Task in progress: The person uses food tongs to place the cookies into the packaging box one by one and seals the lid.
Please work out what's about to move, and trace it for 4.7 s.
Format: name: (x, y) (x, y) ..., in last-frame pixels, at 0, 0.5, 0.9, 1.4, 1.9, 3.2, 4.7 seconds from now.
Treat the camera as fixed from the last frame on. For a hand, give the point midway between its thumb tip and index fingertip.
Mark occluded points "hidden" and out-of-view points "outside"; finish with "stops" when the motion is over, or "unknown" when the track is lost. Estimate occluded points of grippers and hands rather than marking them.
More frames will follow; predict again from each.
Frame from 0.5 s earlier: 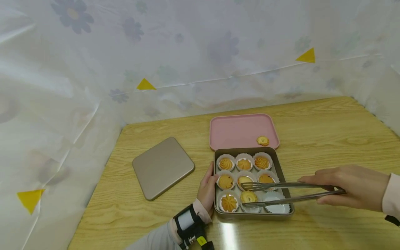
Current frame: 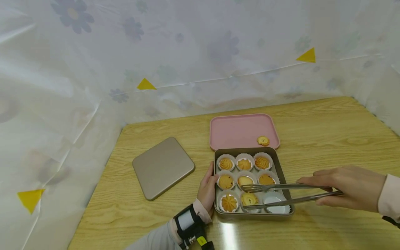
metal food tongs: (292, 194) (292, 193) (296, 181) (298, 151) (299, 140) (297, 142) (319, 154)
yellow ring-shaped cookie: (263, 140) (263, 140) (263, 140) (263, 140) (263, 140) (267, 141) (269, 149)
right hand: (310, 194) (309, 193) (315, 179) (316, 154) (313, 142) (310, 146) (339, 157)

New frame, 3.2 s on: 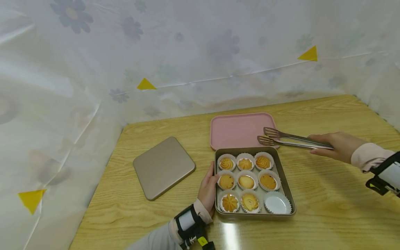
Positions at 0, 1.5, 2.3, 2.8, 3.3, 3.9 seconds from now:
metal food tongs: (298, 142) (321, 154) (333, 194) (321, 193) (318, 193) (316, 149)
yellow ring-shaped cookie: (267, 140) (270, 149) (277, 198) (276, 200) (272, 204) (272, 204)
right hand: (312, 145) (340, 157) (350, 192) (341, 192) (337, 192) (335, 151)

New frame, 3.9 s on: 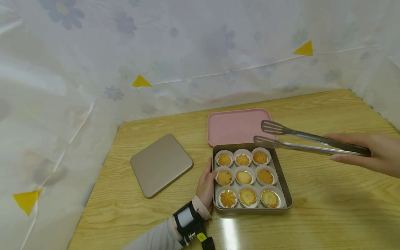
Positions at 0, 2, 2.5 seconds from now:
metal food tongs: (312, 144) hidden (325, 148)
left hand: (215, 163) (215, 163) (148, 155)

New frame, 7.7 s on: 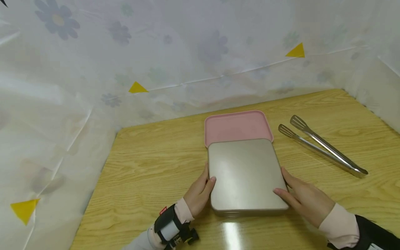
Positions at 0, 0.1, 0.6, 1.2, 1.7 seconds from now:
right hand: (280, 179) (280, 179) (280, 180) (283, 164) (275, 160)

